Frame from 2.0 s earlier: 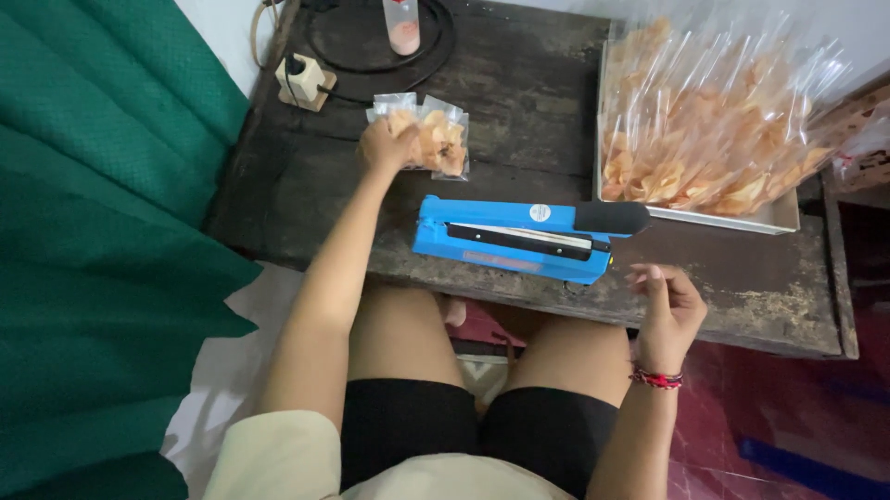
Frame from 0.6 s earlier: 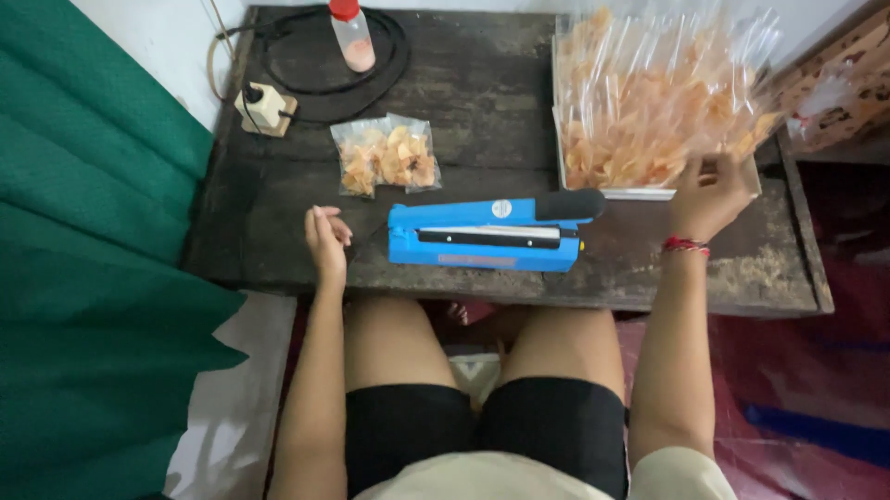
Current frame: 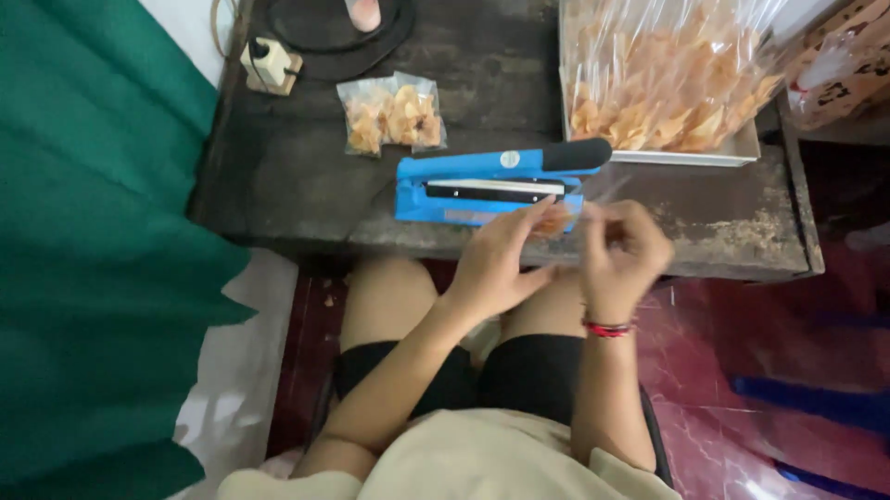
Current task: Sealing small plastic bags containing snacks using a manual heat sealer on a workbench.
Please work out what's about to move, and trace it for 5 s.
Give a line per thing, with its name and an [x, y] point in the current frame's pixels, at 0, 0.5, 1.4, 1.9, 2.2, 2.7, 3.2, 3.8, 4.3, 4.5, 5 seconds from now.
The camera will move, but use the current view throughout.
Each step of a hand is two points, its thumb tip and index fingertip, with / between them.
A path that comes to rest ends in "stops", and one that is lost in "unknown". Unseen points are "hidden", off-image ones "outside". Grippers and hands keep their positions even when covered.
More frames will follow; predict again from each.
small clear bag of chips: [559, 215] [533, 249] [516, 264] [510, 246] [500, 228] [498, 223] stops
left hand: [560, 269]/[552, 197] [541, 272]/[525, 263] [506, 231]/[511, 233] [520, 258]/[513, 257] [507, 237]/[503, 237] [502, 233]/[497, 229] [503, 232]/[497, 226] [502, 231]/[495, 224] [491, 228]/[480, 240] [494, 229]/[488, 232] [499, 226]/[495, 223]
right hand: [597, 203]/[593, 218] [556, 234]/[555, 239] [544, 235]/[543, 237] [542, 228]/[534, 227] [624, 156]/[637, 157] [599, 156]/[598, 151] [599, 165]/[601, 165] [595, 173]/[591, 172] [599, 167]/[590, 168] [601, 170]/[585, 171] [611, 170]/[581, 176]

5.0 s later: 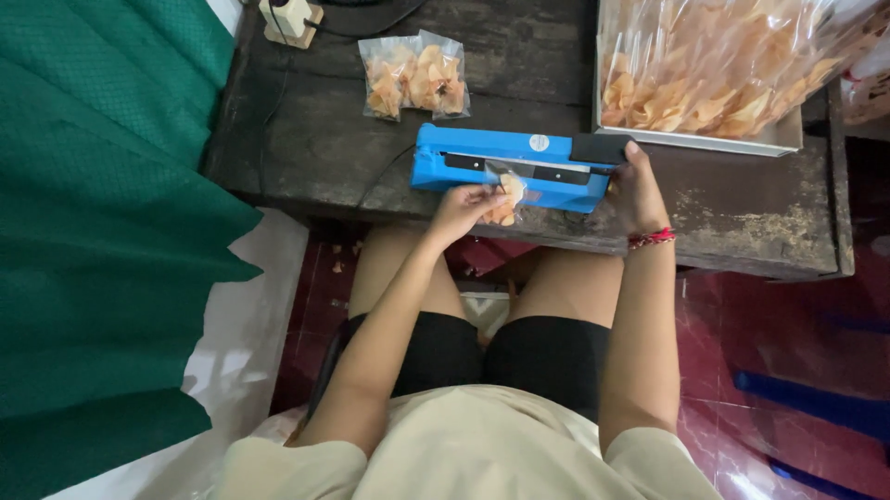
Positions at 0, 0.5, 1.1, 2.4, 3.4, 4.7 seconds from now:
left hand: [508, 198]/[503, 195] [509, 196]/[501, 203] [506, 194]/[497, 204] [500, 196]/[490, 209] stops
right hand: [628, 141]/[595, 148] [625, 125]/[615, 122] [611, 127]/[608, 131] [602, 139]/[598, 146] [610, 140]/[601, 147] [624, 140]/[594, 145]

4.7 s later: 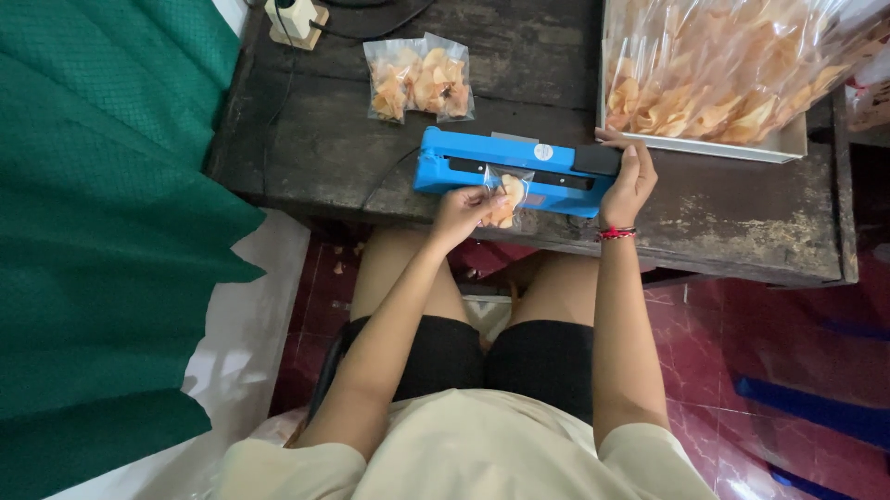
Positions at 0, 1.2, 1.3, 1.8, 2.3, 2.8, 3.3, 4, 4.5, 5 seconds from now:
small clear bag of chips: [505, 194] [504, 194] [504, 194] [504, 194] [504, 194] [504, 195] [505, 197] [525, 242] [538, 267] [536, 273]
left hand: [503, 199]/[495, 209] [504, 200]/[498, 205] [503, 199]/[499, 205] [503, 201]/[496, 211] [504, 200]/[497, 209] [503, 199]/[496, 207] [503, 200]/[495, 211] [521, 255]/[514, 240] [535, 281]/[529, 263] [528, 289]/[523, 270]
right hand: [632, 144]/[601, 149] [633, 145]/[599, 150] [633, 145]/[600, 151] [635, 146]/[601, 152] [633, 146]/[601, 151] [632, 145]/[602, 150] [654, 136]/[643, 111] [559, 195]/[547, 205] [555, 208]/[566, 246] [565, 211]/[570, 251]

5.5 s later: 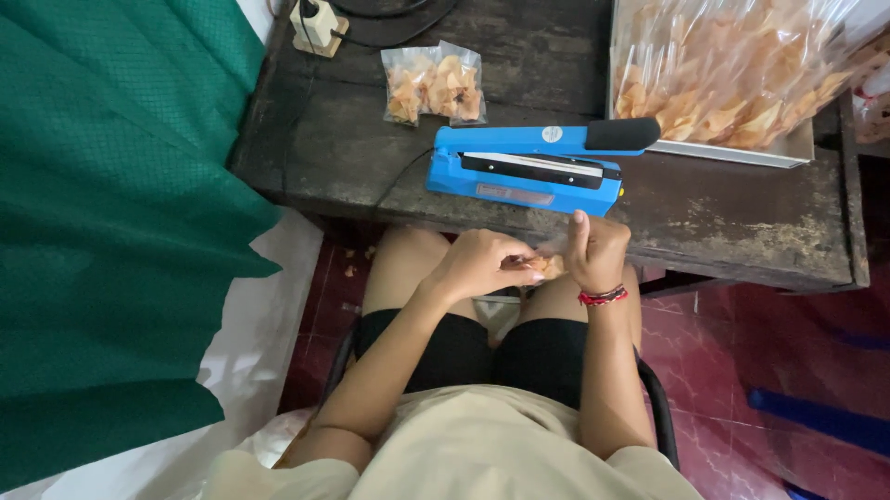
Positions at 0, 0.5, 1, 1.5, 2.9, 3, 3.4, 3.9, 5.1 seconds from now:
small clear bag of chips: [548, 262] [528, 227] [421, 75] [419, 81] [419, 116] stops
small clear bag of chips: hidden hidden hidden hidden [619, 133] [588, 163] [569, 197] [566, 199] [547, 223]
left hand: [538, 276]/[532, 264] [519, 249]/[513, 230] [421, 80]/[412, 94] [421, 90]/[404, 77] [558, 193]/[549, 144] [580, 197]/[548, 105] [559, 190]/[565, 169] [562, 184]/[562, 168] [553, 206]/[550, 202]
right hand: [583, 212]/[584, 252] [641, 204]/[618, 218] [661, 131]/[686, 97] [683, 126]/[695, 87] [699, 111]/[701, 122] [632, 150]/[637, 154] [604, 171]/[599, 168] [596, 178]/[597, 180] [581, 193]/[580, 196]

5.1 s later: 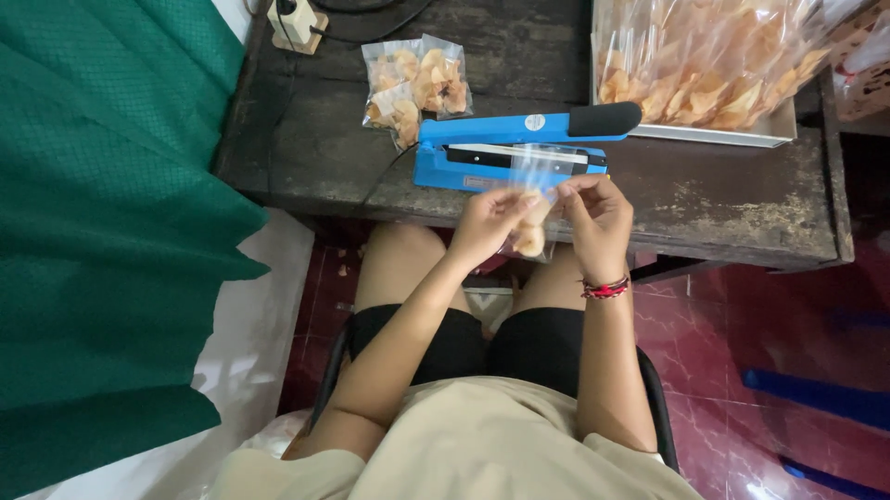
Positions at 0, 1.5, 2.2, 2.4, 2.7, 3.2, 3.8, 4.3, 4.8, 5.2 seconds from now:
small clear bag of chips: [533, 217] [523, 212] [521, 221] [522, 222] [518, 225] [518, 224] [517, 203] [509, 202] stops
left hand: [538, 200]/[535, 196] [526, 185]/[525, 176] [522, 182]/[522, 177] [522, 181]/[522, 176] [513, 183]/[513, 182] [522, 198]/[519, 194] [517, 201]/[513, 203] [510, 180]/[508, 191] [499, 172]/[498, 184] [503, 168]/[503, 172]
right hand: [564, 185]/[564, 189] [545, 188]/[544, 189] [548, 192]/[548, 192] [550, 194]/[549, 195] [545, 195]/[544, 196] [543, 196]/[542, 198] [547, 190]/[554, 177] [533, 190]/[528, 171] [531, 171]/[526, 178] [531, 167]/[526, 181]

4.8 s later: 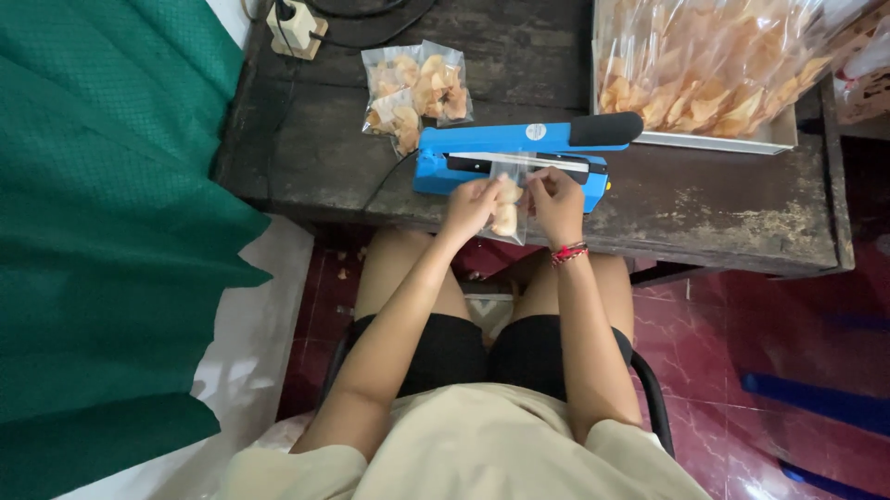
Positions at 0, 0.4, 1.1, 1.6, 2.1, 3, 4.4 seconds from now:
right hand: [532, 177]/[527, 185] [532, 174]/[527, 187] [532, 179]/[524, 186] [537, 176]/[531, 186] [535, 178]/[531, 189] [665, 152]/[640, 162] [580, 134]/[586, 135]

